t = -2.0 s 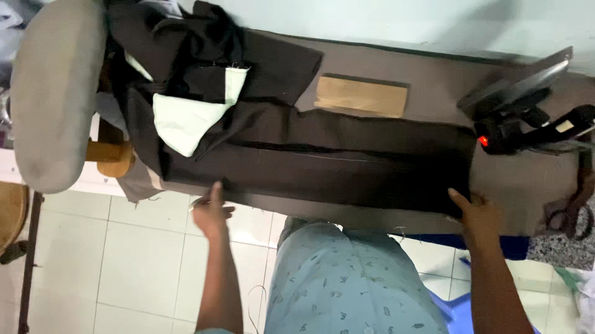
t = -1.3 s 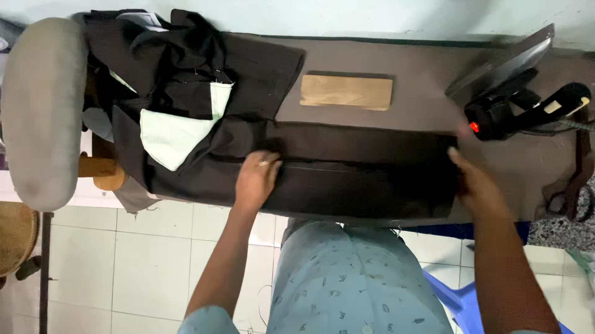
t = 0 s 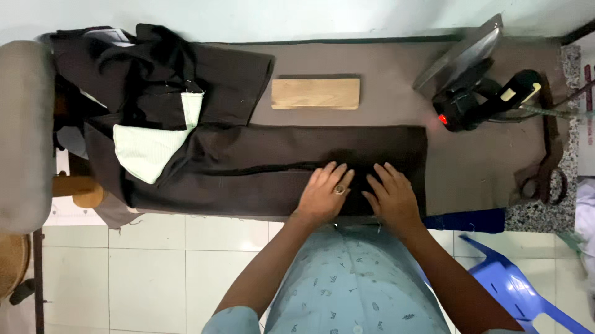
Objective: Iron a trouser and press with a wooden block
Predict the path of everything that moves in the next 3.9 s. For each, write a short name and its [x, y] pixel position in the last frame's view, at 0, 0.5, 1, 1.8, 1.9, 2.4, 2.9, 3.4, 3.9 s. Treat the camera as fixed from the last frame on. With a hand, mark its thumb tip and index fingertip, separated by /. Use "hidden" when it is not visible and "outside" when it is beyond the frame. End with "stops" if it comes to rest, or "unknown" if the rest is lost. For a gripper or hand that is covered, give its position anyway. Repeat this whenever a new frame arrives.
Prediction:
steam iron with black handle: [472, 83] [472, 83] [469, 78] [346, 177] [335, 174] [287, 175] [264, 173] [289, 178] [316, 177]
left hand: [347, 190]/[352, 173] [344, 191]/[337, 172] [351, 200]/[336, 172] [297, 193]/[279, 170] [288, 192]/[271, 171] [233, 186]/[231, 170] [187, 209]/[184, 221] [182, 215]/[189, 217] [231, 186]/[231, 167]
right hand: [365, 192]/[369, 176] [367, 195]/[365, 177] [465, 100]/[482, 100] [320, 191]/[341, 166] [308, 191]/[328, 164] [260, 188]/[280, 163] [230, 187]/[252, 164] [257, 192]/[279, 165] [287, 190]/[309, 166]

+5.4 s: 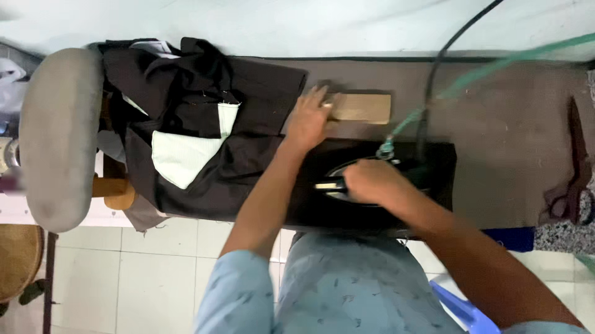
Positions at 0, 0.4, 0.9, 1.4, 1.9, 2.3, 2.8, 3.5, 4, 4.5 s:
steam iron with black handle: [367, 182] [390, 184] [388, 184] [436, 199] [477, 206] [478, 205] [424, 194] [439, 192] [481, 202] [528, 130]
wooden pressing block: [351, 108] [351, 116] [284, 176] [317, 188] [376, 187] [342, 179] [283, 170] [336, 187] [384, 186] [401, 187]
left hand: [333, 124]/[333, 103] [351, 137]/[338, 121] [288, 195]/[291, 172] [323, 206]/[324, 186] [381, 205]/[395, 179] [349, 198]/[346, 175] [294, 188]/[287, 160] [344, 206]/[347, 182] [390, 206]/[402, 179] [406, 206]/[420, 178]
right hand: [351, 186]/[357, 190] [372, 185]/[381, 189] [367, 184]/[370, 185] [416, 195]/[419, 197] [471, 201]/[481, 202] [455, 190]/[478, 202] [386, 205]/[408, 193] [417, 180]/[432, 178] [465, 181]/[483, 194] [527, 143]/[541, 144]

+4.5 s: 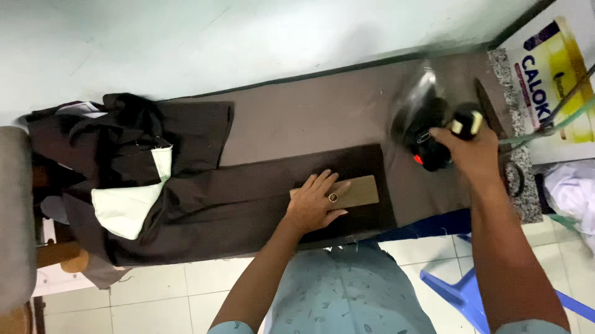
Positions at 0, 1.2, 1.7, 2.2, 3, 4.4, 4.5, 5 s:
dark brown trousers: [193, 197] [201, 204] [216, 194] [281, 199] [251, 204] [257, 213] [257, 214] [252, 200]
steam iron with black handle: [432, 121] [404, 150] stops
wooden pressing block: [337, 194] [296, 127] stops
left hand: [345, 212]/[350, 182] [249, 178]/[244, 169] [149, 255]/[154, 266] [252, 255]/[260, 263] [182, 263]/[198, 269] [269, 257]/[253, 234] [272, 267]/[244, 234] [268, 225]/[267, 220]
right hand: [434, 132]/[448, 131] [373, 189]/[390, 194] [397, 181]/[411, 202] [447, 187]/[451, 176] [212, 158]/[219, 148] [243, 192]/[245, 173] [242, 169]/[245, 165] [291, 225]/[288, 203]

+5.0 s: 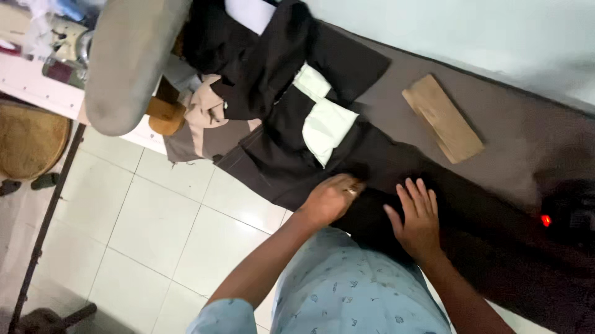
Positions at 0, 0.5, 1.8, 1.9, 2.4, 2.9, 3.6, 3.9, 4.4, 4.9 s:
steam iron with black handle: [569, 204] [569, 204] [477, 248] [468, 241] [456, 227] [475, 250] stops
left hand: [364, 194]/[364, 189] [379, 209]/[387, 193] [369, 189]/[367, 177] [338, 201]/[332, 207] [299, 203]/[305, 210] [303, 203]/[321, 201] [358, 186]/[350, 182] [354, 187]/[362, 183] [324, 169]/[329, 162] [301, 175]/[296, 168]
right hand: [386, 207]/[397, 186] [458, 241]/[502, 227] [441, 242]/[462, 233] [430, 241]/[457, 231] [418, 227]/[440, 215] [421, 182]/[435, 168] [360, 131]/[367, 128] [359, 132]/[365, 127] [374, 212]/[371, 195] [330, 190]/[337, 168]

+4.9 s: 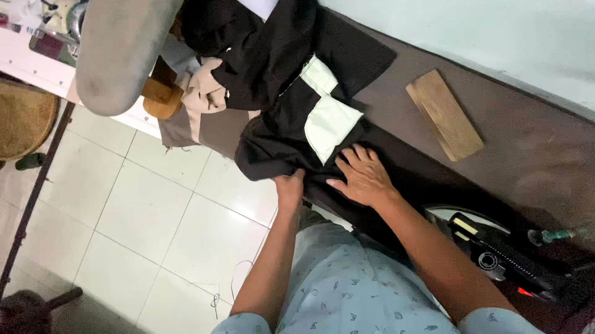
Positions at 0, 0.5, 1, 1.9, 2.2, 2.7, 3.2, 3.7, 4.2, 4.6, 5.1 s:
dark brown trousers: [358, 153] [353, 170] [355, 161] [355, 161] [305, 149] [303, 157] [312, 164] [355, 147] stops
steam iron with black handle: [483, 249] [483, 249] [491, 236] [365, 157] [353, 153] [346, 164] [365, 180] [464, 232] [535, 266] [438, 193] [366, 155]
left hand: [301, 166]/[296, 158] [263, 167]/[261, 161] [339, 179]/[349, 141] [305, 156]/[330, 113] [305, 179]/[301, 169] [300, 192]/[300, 200] [305, 192]/[306, 208] [368, 191]/[371, 183] [373, 193]/[385, 156] [344, 185]/[367, 138] [307, 108]/[308, 98]
right hand: [330, 182]/[338, 160] [444, 206]/[457, 182] [438, 240]/[462, 237] [329, 160]/[355, 156] [321, 157]/[348, 151] [315, 156]/[343, 144] [332, 171]/[358, 161] [421, 235]/[445, 220] [487, 274]/[509, 268] [376, 193]/[402, 192] [315, 157]/[331, 159]

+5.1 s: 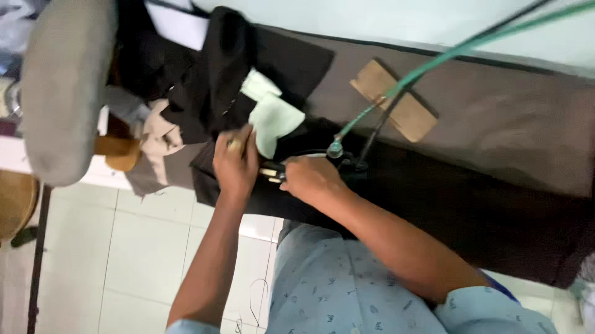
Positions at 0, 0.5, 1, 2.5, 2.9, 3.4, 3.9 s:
steam iron with black handle: [307, 174] [435, 210] [453, 211] [531, 128] [554, 187] [525, 241] [552, 138]
wooden pressing block: [394, 100] [402, 98] [332, 183] [491, 228] [398, 196] [388, 196] [473, 231]
left hand: [253, 135]/[251, 125] [401, 109]/[422, 91] [333, 198]/[334, 183] [488, 245]/[497, 230] [399, 216]/[408, 196] [383, 212]/[404, 195] [464, 251]/[485, 222]
right hand: [276, 177]/[294, 175] [418, 221]/[418, 205] [433, 206]/[438, 195] [534, 142]/[544, 145] [543, 183]/[561, 197] [490, 246]/[504, 232] [552, 157]/[566, 153]

